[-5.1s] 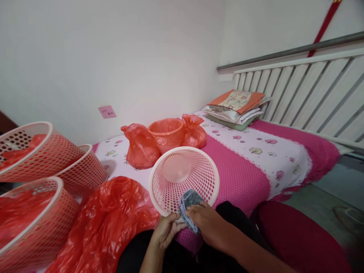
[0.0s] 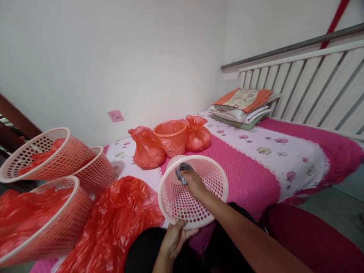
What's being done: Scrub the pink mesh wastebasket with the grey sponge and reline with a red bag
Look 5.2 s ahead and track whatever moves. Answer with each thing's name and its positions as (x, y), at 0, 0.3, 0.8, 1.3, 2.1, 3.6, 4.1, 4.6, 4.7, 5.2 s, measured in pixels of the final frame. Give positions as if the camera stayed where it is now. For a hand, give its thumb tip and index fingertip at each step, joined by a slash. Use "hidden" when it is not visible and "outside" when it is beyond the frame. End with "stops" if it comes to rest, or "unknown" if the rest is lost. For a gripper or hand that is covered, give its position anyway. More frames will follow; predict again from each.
pink mesh wastebasket: (192, 191) (194, 192) (193, 191) (190, 190) (190, 187) (193, 188) (189, 188) (184, 185) (182, 184) (179, 185)
grey sponge cloth: (183, 172) (183, 184) (183, 183) (185, 200) (202, 211) (181, 182) (184, 194) (188, 211) (191, 215) (227, 192)
left hand: (188, 220)/(187, 213) (188, 221)/(187, 212) (188, 221)/(187, 209) (187, 220)/(189, 212) (180, 208)/(184, 210) (187, 217)/(186, 208) (186, 216)/(185, 206) (184, 212)/(184, 210) (183, 213)/(183, 209) (180, 214)/(179, 207)
right hand: (188, 183)/(180, 178) (186, 197)/(179, 184) (178, 189)/(180, 191) (194, 213)/(181, 206) (206, 223)/(197, 222) (181, 190)/(178, 190) unknown

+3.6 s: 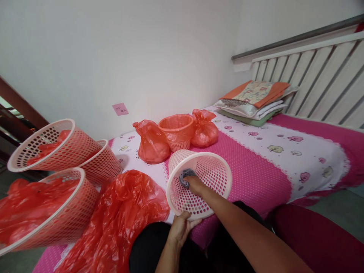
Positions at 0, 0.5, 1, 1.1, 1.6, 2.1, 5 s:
pink mesh wastebasket: (198, 184) (194, 184) (189, 181) (188, 180) (184, 181) (181, 182) (190, 180)
grey sponge cloth: (186, 177) (189, 190) (194, 207) (197, 211) (235, 190) (238, 203) (191, 202)
left hand: (192, 213)/(190, 204) (191, 212)/(190, 202) (189, 208)/(189, 206) (188, 209)/(187, 205) (184, 209)/(184, 202) (183, 209)/(181, 202) (191, 211)/(193, 207)

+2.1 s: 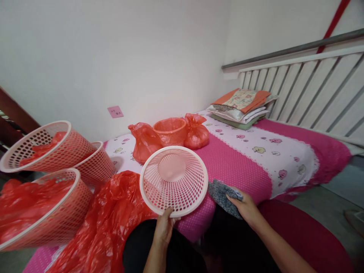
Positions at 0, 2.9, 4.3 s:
pink mesh wastebasket: (173, 180) (182, 178) (188, 186)
grey sponge cloth: (224, 198) (183, 198) (187, 181)
left hand: (175, 206)/(174, 200) (182, 207)/(184, 203) (187, 215)/(188, 207)
right hand: (226, 194)/(223, 188) (188, 214)/(178, 206) (196, 191)/(183, 185)

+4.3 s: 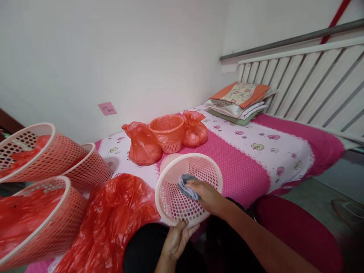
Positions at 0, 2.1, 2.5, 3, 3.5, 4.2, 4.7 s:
grey sponge cloth: (188, 186) (177, 183) (180, 188) (189, 192) (193, 201) (189, 215) (196, 216)
left hand: (188, 220)/(189, 211) (186, 220)/(185, 216) (186, 220)/(184, 220) (185, 219)/(186, 210) (184, 219)/(187, 212) (181, 214)/(182, 211) (184, 216)/(187, 212)
right hand: (197, 196)/(183, 190) (181, 191)/(178, 191) (186, 192)/(182, 193) (195, 198)/(191, 199) (197, 212)/(195, 211) (203, 228)/(196, 228) (210, 222)/(205, 223)

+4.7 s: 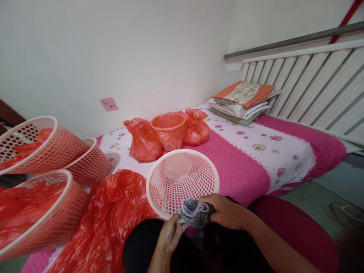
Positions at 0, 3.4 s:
grey sponge cloth: (196, 213) (211, 219)
right hand: (210, 219)/(205, 220) (225, 227)/(211, 224)

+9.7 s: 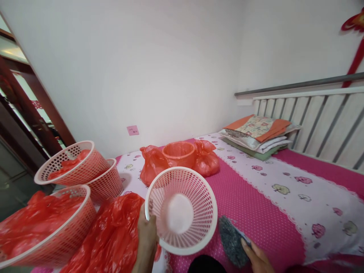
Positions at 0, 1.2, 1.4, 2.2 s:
pink mesh wastebasket: (181, 210) (193, 222) (195, 222) (195, 225)
grey sponge cloth: (233, 241) (237, 189) (209, 169) (237, 208)
left hand: (155, 211)/(152, 201) (165, 213)/(163, 198) (165, 217)/(164, 200) (166, 219)/(165, 204)
right hand: (242, 244)/(238, 236) (245, 181)/(239, 177) (219, 170)/(208, 164) (243, 191)/(238, 193)

